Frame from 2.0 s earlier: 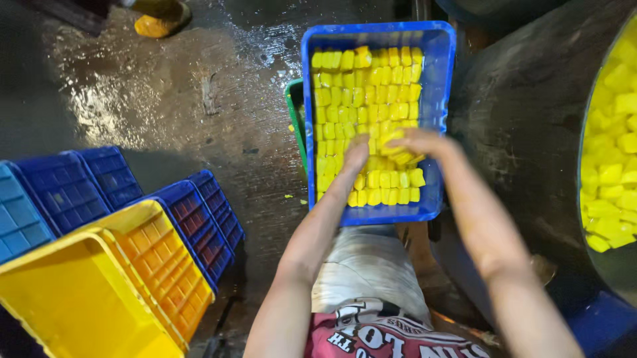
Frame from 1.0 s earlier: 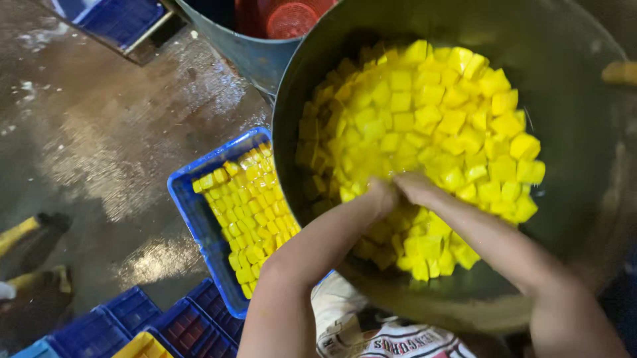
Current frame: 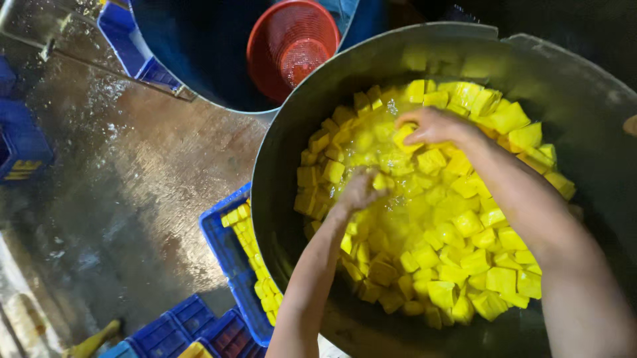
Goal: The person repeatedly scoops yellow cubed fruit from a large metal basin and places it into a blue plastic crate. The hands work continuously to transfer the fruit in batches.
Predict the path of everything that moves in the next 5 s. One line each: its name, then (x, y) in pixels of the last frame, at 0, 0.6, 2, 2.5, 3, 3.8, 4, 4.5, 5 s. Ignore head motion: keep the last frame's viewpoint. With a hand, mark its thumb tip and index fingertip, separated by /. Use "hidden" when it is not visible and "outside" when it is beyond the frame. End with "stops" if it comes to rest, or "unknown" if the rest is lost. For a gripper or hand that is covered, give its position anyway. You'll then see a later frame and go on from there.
bunch of yellow cubes: (379, 181) (347, 151) (297, 279) (273, 273) hidden hidden hidden hidden hidden
bunch of yellow cubes: hidden hidden hidden hidden hidden hidden hidden (371, 140) (255, 214)
left hand: (384, 189)/(383, 168) (322, 147)/(349, 137) (290, 282)/(303, 272) (286, 282)/(281, 267) (357, 198)/(358, 179) (393, 185)/(391, 168) (400, 179)/(395, 159) (351, 132)/(367, 123) (222, 209)/(245, 197)
right hand: (409, 143)/(399, 129) (361, 140)/(363, 124) (261, 271)/(267, 260) (228, 295)/(215, 273) (387, 181)/(387, 174) (383, 136)/(378, 115) (381, 139)/(377, 121) (372, 150)/(364, 128) (396, 177)/(394, 167)

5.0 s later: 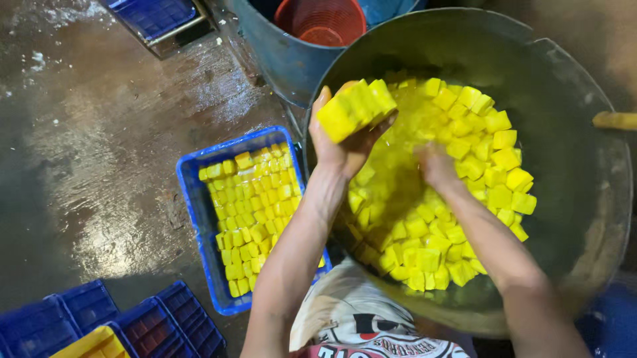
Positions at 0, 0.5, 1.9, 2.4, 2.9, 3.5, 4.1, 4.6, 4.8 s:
bunch of yellow cubes: (355, 109) (292, 193) hidden hidden hidden hidden hidden hidden hidden
bunch of yellow cubes: hidden hidden hidden hidden hidden (405, 107) (232, 142) (202, 281) (219, 296)
yellow cube: hidden hidden hidden hidden hidden hidden (393, 138) (217, 196) (159, 236)
left hand: (323, 96)/(354, 88) (271, 184)/(279, 176) (395, 139)/(399, 122) (358, 182)/(364, 176) (395, 160)/(385, 145) (385, 102)/(396, 101) (204, 141)/(226, 120) (185, 291)/(193, 272) (200, 297)/(210, 279)
right hand: (418, 157)/(419, 148) (315, 215)/(309, 191) (432, 156)/(434, 143) (422, 141)/(418, 130) (393, 131)/(396, 117) (417, 98)/(414, 85) (394, 135)/(390, 128) (226, 209)/(208, 193) (174, 232)/(157, 235)

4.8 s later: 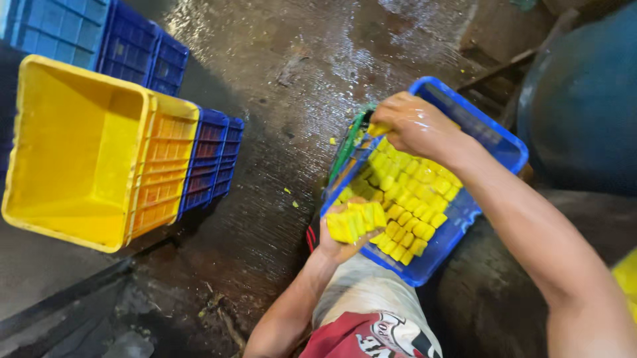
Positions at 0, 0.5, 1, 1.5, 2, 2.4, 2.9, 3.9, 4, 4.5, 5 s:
bunch of yellow cubes: (355, 221) (331, 195) (462, 205) (480, 220) (448, 190) (387, 196) hidden hidden hidden hidden hidden
yellow cube: hidden hidden hidden (615, 290) (452, 186) hidden hidden hidden hidden hidden hidden
bunch of yellow cubes: hidden hidden hidden hidden hidden hidden hidden hidden (511, 253) (543, 235) (571, 219)
left hand: (340, 204)/(360, 199) (318, 175)/(345, 172) (448, 186)/(472, 187) (473, 200)/(491, 202) (431, 174)/(452, 176) (379, 211)/(382, 216) (519, 197)/(526, 178) (487, 259)/(486, 252) (524, 263)/(513, 256) (532, 221)/(531, 219) (569, 228)/(575, 223)
right hand: (393, 138)/(380, 125) (522, 192)/(525, 166) (526, 266)/(539, 260) (616, 308)/(620, 277) (455, 181)/(442, 176) (379, 153)/(395, 145) (605, 303)/(611, 299) (539, 237)/(541, 232) (536, 242)/(537, 233) (590, 299)/(582, 275) (486, 290)/(481, 275)

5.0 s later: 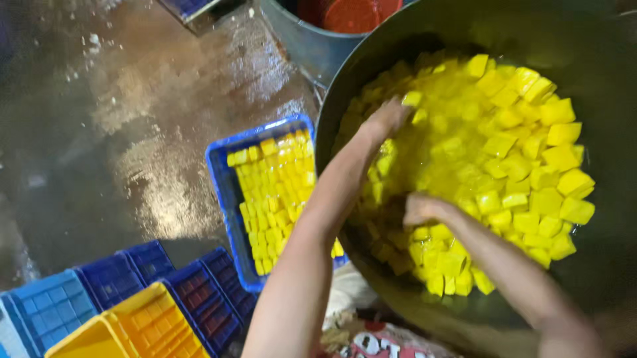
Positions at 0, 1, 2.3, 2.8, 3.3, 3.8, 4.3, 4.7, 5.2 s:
bunch of yellow cubes: (410, 102) (286, 226) hidden hidden hidden hidden hidden hidden hidden
pair of yellow cubes: hidden hidden hidden hidden (398, 110) (306, 137) (144, 186) (225, 298) (181, 256)
yellow cube: hidden hidden hidden hidden (454, 138) (417, 95) (226, 116) (176, 208) hidden
left hand: (415, 111)/(420, 100) (283, 209)/(286, 194) (282, 191)/(278, 182) (395, 167)/(397, 160) (399, 141)/(406, 137) (411, 120)/(411, 110) (129, 203)/(148, 162) (220, 307)/(219, 289) (168, 270)/(179, 246)
right hand: (406, 226)/(404, 211) (269, 263)/(275, 217) (443, 165)/(444, 153) (417, 194)/(416, 179) (452, 150)/(451, 143) (419, 111)/(409, 90) (237, 163)/(222, 141) (190, 206)/(169, 210) (252, 162)/(235, 138)

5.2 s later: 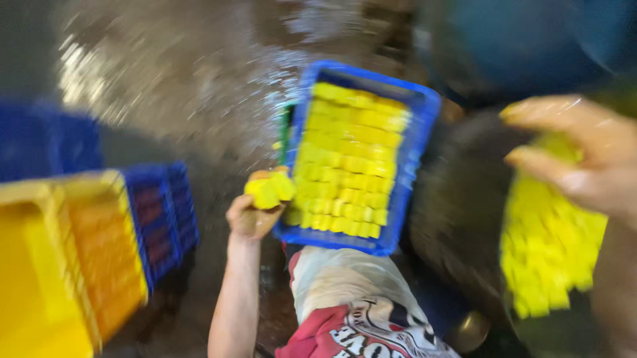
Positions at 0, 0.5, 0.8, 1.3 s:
pair of yellow cubes: (270, 189) (466, 166) (545, 181) (594, 168)
left hand: (251, 199)/(268, 175) (453, 168)/(461, 142) (541, 176)/(538, 152) (597, 158)/(590, 144)
right hand: (512, 158)/(513, 124) (478, 200)/(482, 199) (507, 193)/(503, 187) (475, 179)/(482, 162)

